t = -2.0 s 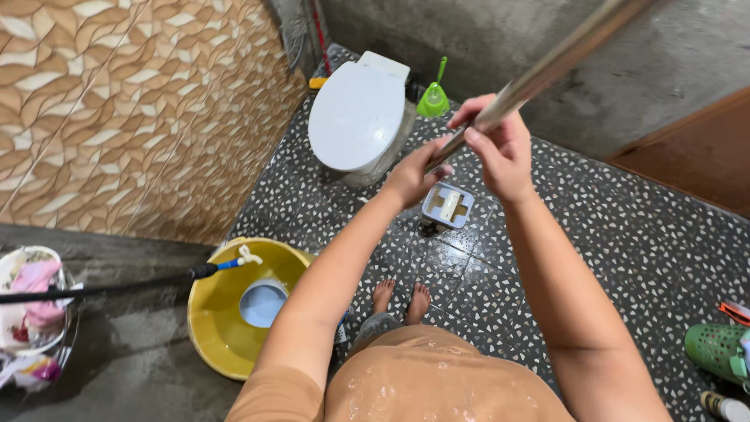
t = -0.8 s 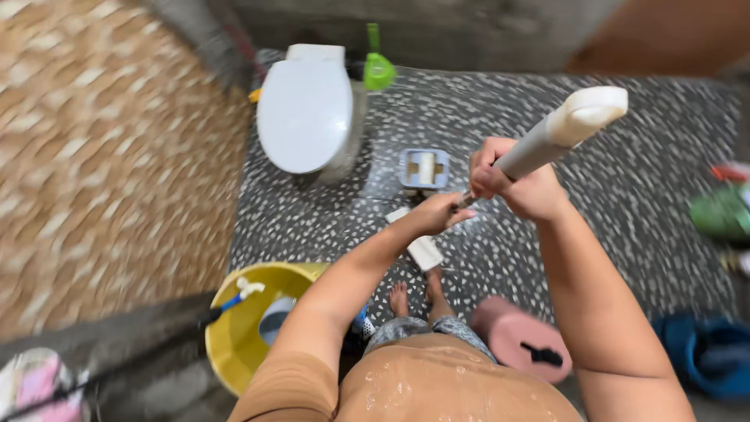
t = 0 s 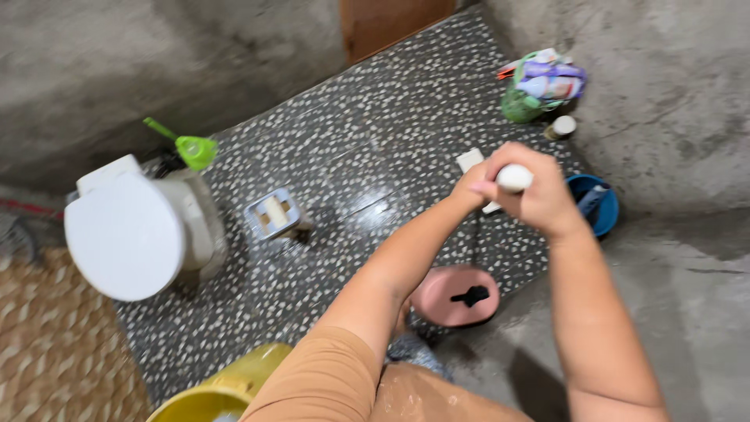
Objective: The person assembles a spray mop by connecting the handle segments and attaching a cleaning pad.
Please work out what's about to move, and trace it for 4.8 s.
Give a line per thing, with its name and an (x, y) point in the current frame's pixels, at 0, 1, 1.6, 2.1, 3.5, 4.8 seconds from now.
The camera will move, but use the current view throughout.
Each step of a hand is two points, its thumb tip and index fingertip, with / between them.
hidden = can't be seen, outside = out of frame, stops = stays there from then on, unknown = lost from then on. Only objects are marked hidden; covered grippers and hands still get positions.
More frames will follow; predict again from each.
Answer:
flat mop with metal handle and white head: (498, 182) (372, 191) (184, 260) (131, 305) (156, 281) outside
left hand: (511, 186)/(511, 172) (404, 201)/(411, 182) (248, 253)/(247, 229) (193, 299)/(194, 285) (180, 268)/(178, 263) outside
right hand: (477, 189)/(492, 181) (322, 196)/(346, 195) (66, 284)/(92, 273) outside/(36, 335) (125, 272)/(138, 272) outside

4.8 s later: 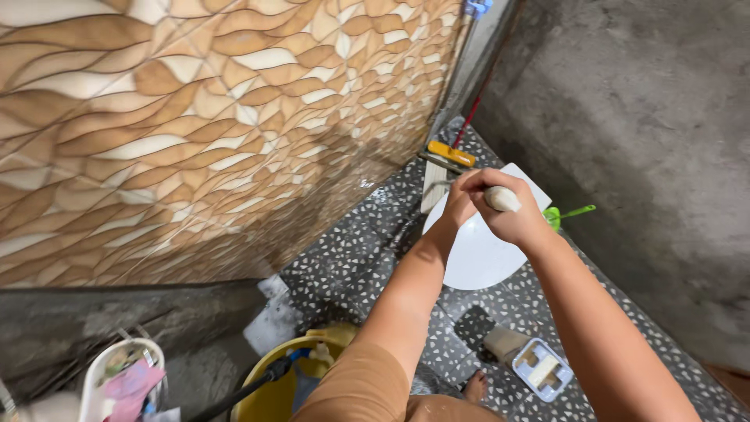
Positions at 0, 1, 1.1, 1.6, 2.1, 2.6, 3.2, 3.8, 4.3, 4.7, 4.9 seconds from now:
flat mop with metal handle and white head: (475, 195) (421, 161) (395, 168) (344, 211) (381, 214) (357, 217) (358, 274) (506, 372) (490, 375) (418, 371) (420, 382)
left hand: (481, 181)/(487, 174) (431, 158)/(430, 142) (413, 158)/(415, 145) (357, 205)/(361, 202) (398, 206)/(392, 202) (388, 210)/(382, 192) (368, 259)/(358, 237) (479, 337)/(477, 339) (475, 347)/(471, 345) (400, 349)/(405, 337) (410, 354)/(411, 344)
right hand: (474, 194)/(469, 190) (406, 173)/(397, 163) (387, 182)/(371, 174) (314, 218)/(302, 212) (361, 230)/(343, 221) (346, 248)/(336, 237) (361, 303)/(349, 304) outside (550, 410)/(544, 413) (464, 392)/(461, 390) (473, 393)/(469, 393)

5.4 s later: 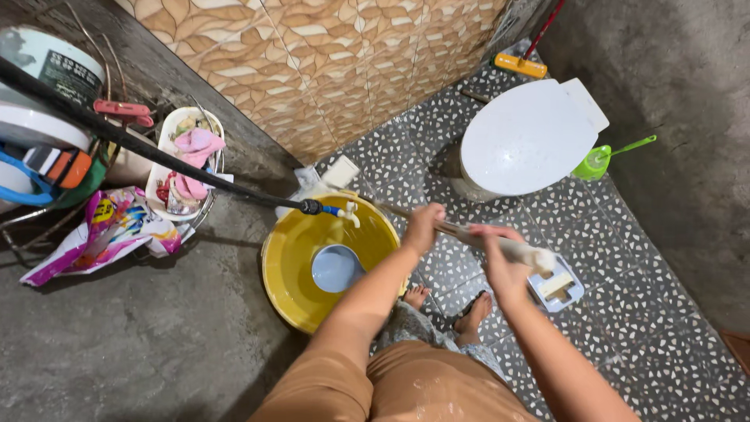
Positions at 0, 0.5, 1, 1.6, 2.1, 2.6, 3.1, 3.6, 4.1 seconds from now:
flat mop with metal handle and white head: (448, 229) (474, 190) (450, 147) (452, 189) (484, 165) (524, 167) outside outside outside
left hand: (441, 212)/(444, 211) (441, 190)/(449, 171) (434, 151)/(443, 169) (449, 207)/(449, 174) (466, 207)/(455, 200) (486, 212)/(489, 194) outside outside outside
right hand: (486, 230)/(484, 234) (539, 186)/(556, 174) (442, 158)/(443, 150) (455, 204)/(449, 194) (461, 158)/(477, 174) (495, 163)/(520, 158) outside unknown

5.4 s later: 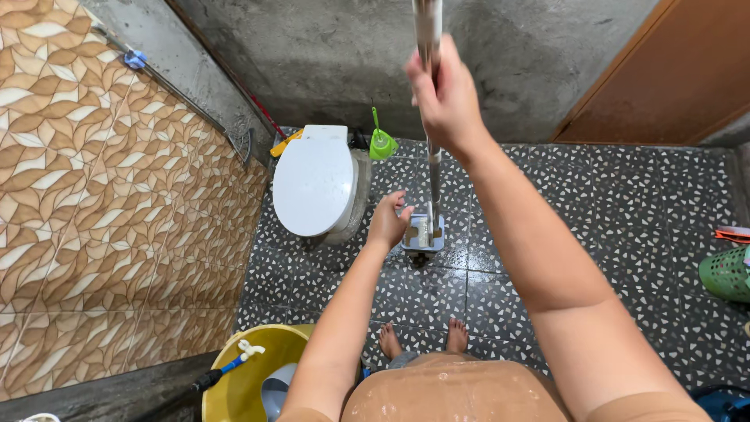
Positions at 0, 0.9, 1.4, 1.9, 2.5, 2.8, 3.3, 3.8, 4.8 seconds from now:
flat mop with metal handle and white head: (432, 141) (445, 126) (482, 134) (498, 160) (395, 181) (411, 218) (430, 245) (490, 247) (592, 228)
small mop wringer bucket with light blue lid: (423, 234) (423, 234) (423, 234) (423, 234) (423, 234) (423, 234) (423, 234) (427, 222) (488, 193)
left hand: (411, 209)/(403, 191) (388, 220)/(381, 208) (382, 229)/(375, 217) (396, 221)/(389, 209) (368, 219)/(357, 209) (396, 243)/(386, 238) (435, 250)/(437, 238) (469, 249)/(479, 238) (555, 239)/(565, 224)
right hand: (412, 66)/(418, 66) (445, 26)/(452, 37) (462, 135)/(470, 137) (621, 52)/(629, 43) (394, 163)/(394, 154) (392, 203)/(400, 209) (418, 252)/(426, 240) (509, 242)/(514, 252) (656, 220)/(657, 233)

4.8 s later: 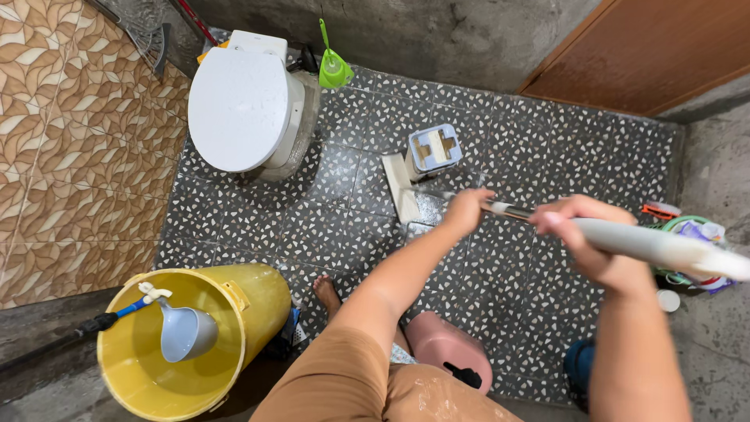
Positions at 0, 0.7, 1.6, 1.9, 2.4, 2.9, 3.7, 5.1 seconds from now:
flat mop with metal handle and white head: (506, 210) (393, 213) (301, 194) (365, 213) (516, 294) (598, 287) (679, 182) (627, 189)
small mop wringer bucket with light blue lid: (431, 152) (435, 137) stops
left hand: (478, 212)/(491, 198) (411, 210)/(421, 209) (310, 212)/(310, 207) (360, 232)/(361, 220) (515, 281)/(525, 274) (590, 298)/(603, 290) (549, 165)/(566, 142) (548, 188)/(556, 172)
right hand: (554, 218)/(552, 231) (352, 214)/(367, 218) (259, 174)/(273, 184) (353, 203)/(364, 217) (519, 347)/(541, 326) (600, 313)/(606, 316) (648, 203)/(657, 199) (607, 221)/(619, 216)

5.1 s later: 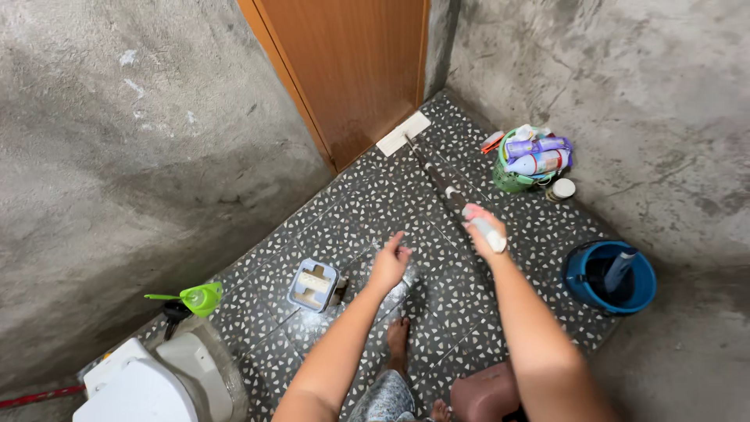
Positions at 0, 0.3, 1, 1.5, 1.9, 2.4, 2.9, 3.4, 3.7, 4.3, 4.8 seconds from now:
flat mop with metal handle and white head: (451, 193) (460, 228) (414, 219) (469, 224) (432, 196) (525, 283) (666, 399) (606, 358) (618, 363) (575, 317) (615, 317)
left hand: (408, 252)/(401, 234) (466, 266)/(459, 235) (438, 248)/(432, 218) (498, 249)/(493, 244) (459, 224)/(451, 220) (548, 317)/(550, 311) outside (592, 385)/(600, 386) (612, 399)/(613, 391) (573, 342)/(577, 328) (586, 346)/(607, 315)
right hand: (468, 223)/(469, 213) (481, 257)/(480, 252) (433, 254)/(432, 250) (500, 249)/(496, 249) (450, 236)/(450, 228) (572, 331)/(571, 327) outside (607, 418)/(613, 417) outside (583, 383)/(587, 375) (614, 357)/(620, 350)

